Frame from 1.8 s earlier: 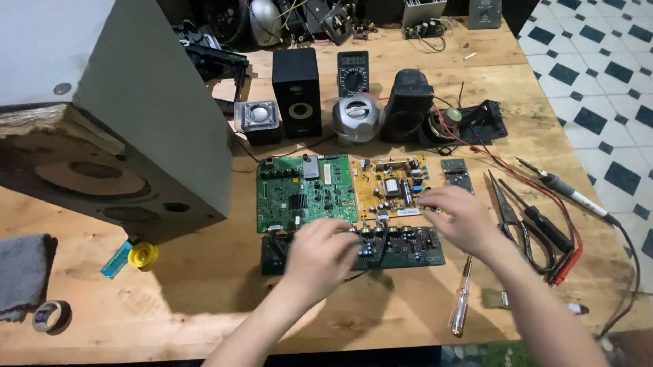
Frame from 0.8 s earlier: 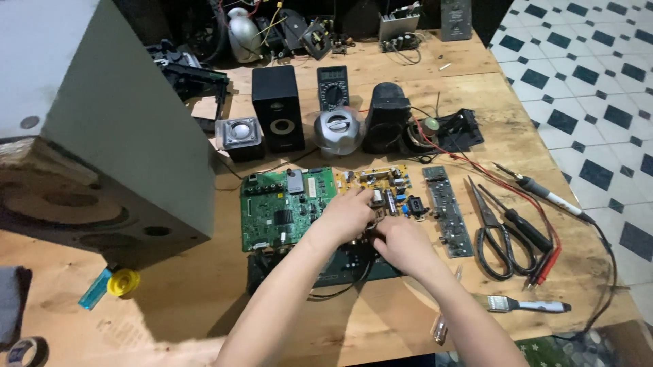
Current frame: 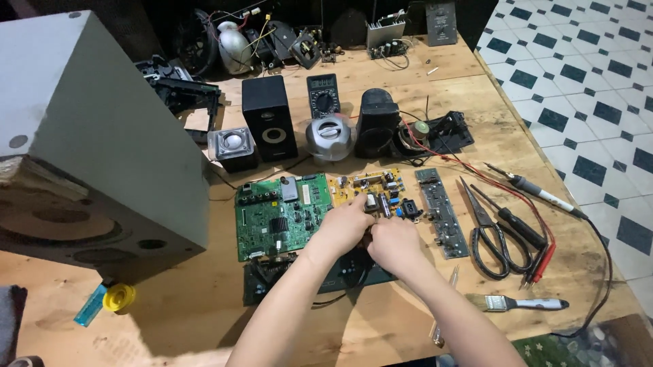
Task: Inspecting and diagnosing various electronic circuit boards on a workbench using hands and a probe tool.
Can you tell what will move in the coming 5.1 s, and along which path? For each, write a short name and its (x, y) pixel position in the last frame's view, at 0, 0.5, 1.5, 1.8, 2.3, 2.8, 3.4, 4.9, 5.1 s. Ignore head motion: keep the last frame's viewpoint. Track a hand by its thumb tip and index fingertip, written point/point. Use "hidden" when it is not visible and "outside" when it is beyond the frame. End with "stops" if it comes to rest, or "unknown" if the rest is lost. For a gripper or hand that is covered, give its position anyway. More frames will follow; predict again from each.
long dark circuit board: (344, 273) (344, 273) (344, 273) (344, 273) (344, 273) (344, 273) (344, 273) (332, 279) (337, 278)
black cable with white connectors: (329, 302) (332, 299) (329, 300) (326, 303) (326, 303) (319, 304) (319, 312) (323, 308) (323, 308)
left hand: (365, 221)/(367, 230) (365, 216)/(368, 225) (365, 218)/(370, 225) (359, 239)/(367, 229) (316, 289)/(309, 264) (254, 257)/(247, 261) (251, 268)/(249, 280) (292, 296)/(280, 253) (293, 247)/(287, 223)
right hand: (374, 239)/(379, 239) (375, 236)/(380, 236) (374, 238)/(376, 238) (390, 284)/(378, 240) (383, 279)/(369, 234) (249, 252)/(245, 238) (256, 261)/(245, 236) (374, 282)/(359, 243) (392, 231)/(386, 201)

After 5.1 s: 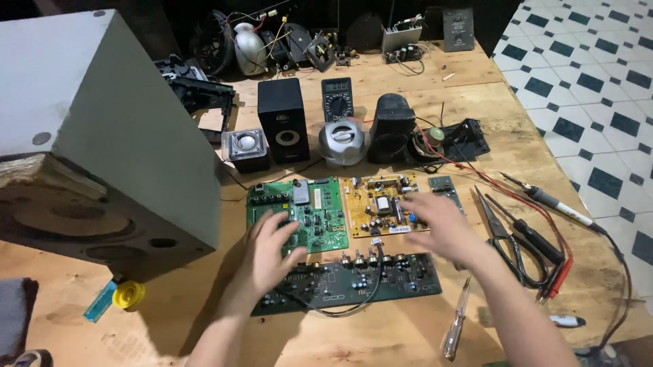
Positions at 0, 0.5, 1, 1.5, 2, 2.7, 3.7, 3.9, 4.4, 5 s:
clear tester screwdriver: (457, 322) (457, 322) (457, 322) (457, 322) (446, 322) (460, 256) (389, 199) (389, 208) stops
left hand: (303, 250)/(297, 225) (301, 251)/(294, 222) (339, 261)/(326, 220) (336, 263)/(326, 220) (337, 266)/(325, 220) (352, 318)/(345, 316) (357, 331)/(345, 324) (353, 308)/(354, 289) (312, 253)/(312, 224) (303, 231)/(303, 202)
right hand: (403, 237)/(397, 207) (484, 231)/(484, 202) (494, 248)/(494, 228) (490, 304)/(481, 298) (458, 308)/(450, 307) (450, 252)/(449, 238) (370, 201)/(375, 187) stops

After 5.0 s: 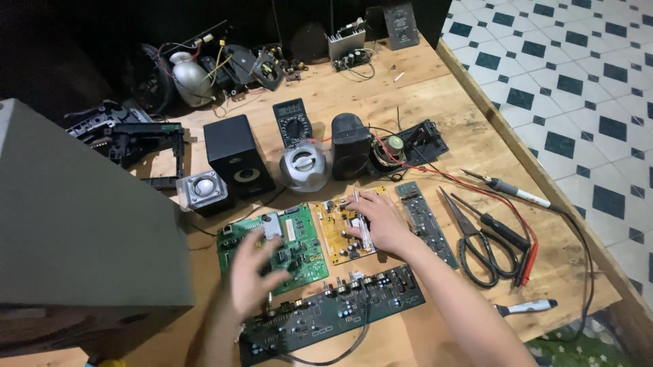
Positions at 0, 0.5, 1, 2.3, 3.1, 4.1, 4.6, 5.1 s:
clear tester screwdriver: (363, 225) (364, 226) (363, 226) (429, 206) (436, 271) (432, 278) stops
left hand: (282, 268)/(277, 238) (213, 234)/(205, 230) (205, 225)/(203, 223) (375, 259)/(361, 225) (376, 254)/(365, 224) (358, 262)/(348, 226) (355, 264)/(344, 227) (300, 287)/(283, 243)
right hand: (345, 230)/(346, 209) (348, 231)/(348, 210) (347, 232)/(348, 210) (402, 190)/(396, 176) (426, 262)/(428, 254) (425, 269)/(422, 258) stops

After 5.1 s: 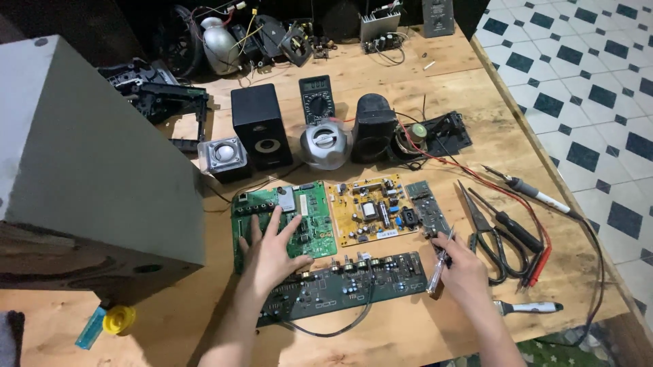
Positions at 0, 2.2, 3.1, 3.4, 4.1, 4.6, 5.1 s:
clear tester screwdriver: (440, 265) (167, 242) (160, 246) (267, 235) (468, 213) (457, 218) (440, 225)
large grey speaker cabinet: (87, 173) (69, 180) (28, 177) (25, 173) (13, 179) (63, 178) (63, 178)
left hand: (312, 260)/(299, 216) outside (8, 279)/(2, 272) outside (2, 265)/outside outside (251, 229)/(242, 216)
right hand: (440, 260)/(432, 243) (144, 246)/(154, 216) (138, 245)/(149, 216) (234, 228)/(221, 210) (447, 194)/(445, 192) (439, 204)/(444, 190) (427, 219)/(432, 202)

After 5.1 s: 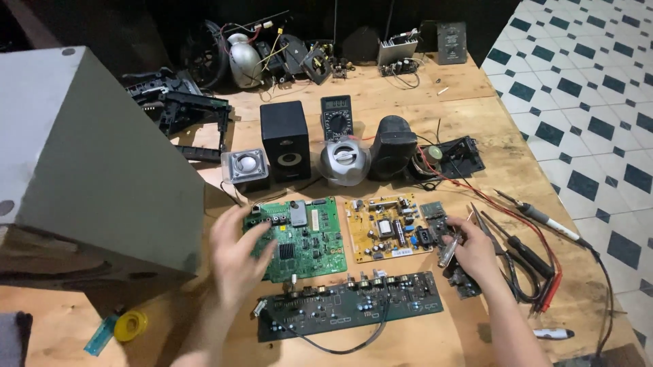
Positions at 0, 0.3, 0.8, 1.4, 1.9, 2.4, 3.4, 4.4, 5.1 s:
clear tester screwdriver: (453, 246) (452, 242) (441, 241) (398, 249) (390, 245) (466, 260) (449, 290) (390, 247) (391, 250)
green circuit board: (296, 240) (296, 237) (300, 239) (294, 240) (292, 240) (289, 244) (281, 245) stops
left hand: (274, 242)/(267, 228) (297, 241)/(289, 216) (292, 242)/(289, 219) (288, 242)/(281, 217) (288, 244)/(279, 217) (283, 252)/(280, 224) (360, 309)/(366, 277) (323, 330)/(330, 297) (323, 329)/(330, 302)
right hand: (441, 239)/(446, 222) (444, 237)/(449, 218) (444, 237)/(439, 217) (390, 251)/(388, 230) (382, 248)/(381, 229) (455, 255)/(462, 228) (442, 282)/(460, 268) (383, 254)/(381, 232) (384, 252)/(382, 231)

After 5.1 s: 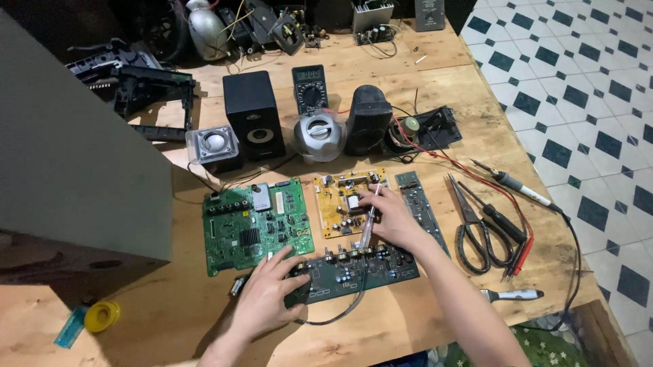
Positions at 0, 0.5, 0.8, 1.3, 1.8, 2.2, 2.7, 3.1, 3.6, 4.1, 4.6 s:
clear tester screwdriver: (368, 224) (402, 301) (382, 289) (384, 288) (387, 284) (350, 226) (351, 228) (351, 226) (447, 205) (493, 265) (459, 272)
left hand: (302, 305)/(308, 279) (256, 327)/(255, 288) (251, 318)/(238, 278) (254, 319)/(243, 287) (228, 281)/(224, 270) (256, 267)/(258, 247) (257, 265)/(262, 247) (258, 264)/(262, 247) (282, 265)/(303, 236) (356, 315)/(351, 251) (346, 296)/(349, 255)
right hand: (361, 227)/(359, 206) (382, 296)/(386, 282) (390, 280)/(380, 272) (393, 283)/(376, 269) (386, 281)/(376, 264) (357, 230)/(344, 214) (354, 234)/(343, 214) (349, 234)/(343, 211) (458, 180)/(443, 181) (512, 255)/(459, 221) (460, 258)/(427, 244)

